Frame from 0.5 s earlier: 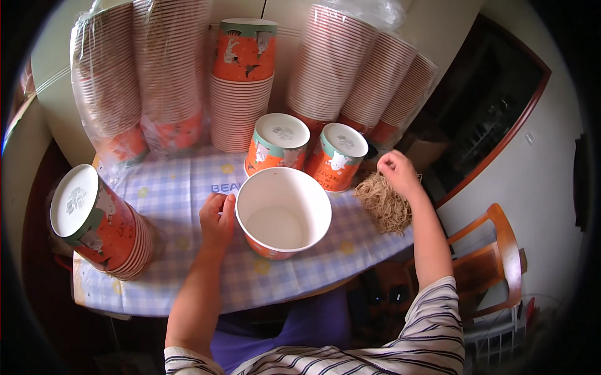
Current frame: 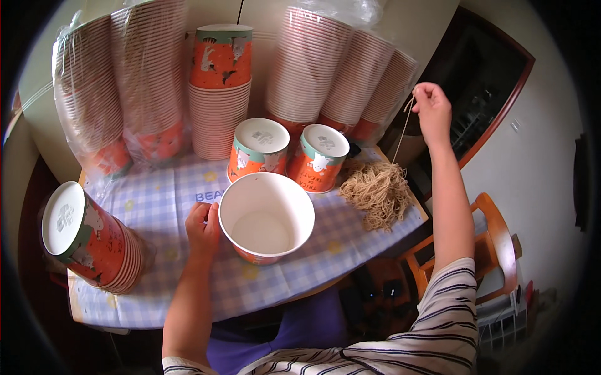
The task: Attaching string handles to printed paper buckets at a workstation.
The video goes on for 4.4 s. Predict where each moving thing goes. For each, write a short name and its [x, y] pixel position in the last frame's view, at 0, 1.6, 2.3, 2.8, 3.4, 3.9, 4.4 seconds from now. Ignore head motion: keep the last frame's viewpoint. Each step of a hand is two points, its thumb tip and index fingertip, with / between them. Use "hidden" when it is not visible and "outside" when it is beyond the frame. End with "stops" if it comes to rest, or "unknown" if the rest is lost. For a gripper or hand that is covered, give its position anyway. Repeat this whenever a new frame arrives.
tan twine string: [406, 124] [290, 163] [284, 176] [277, 192] [275, 189] [277, 190] [336, 179]
left hand: [214, 205]/[214, 211] [279, 181]/[278, 172] [274, 190]/[269, 192] [273, 199]/[266, 195] [272, 196]/[264, 194] [277, 195]/[267, 195] [88, 231]/[110, 177]
right hand: [417, 87]/[415, 88] [310, 164]/[309, 159] [300, 166]/[301, 161] [276, 211]/[261, 177] [281, 192]/[285, 184] [282, 193]/[287, 187] [360, 149]/[358, 147]

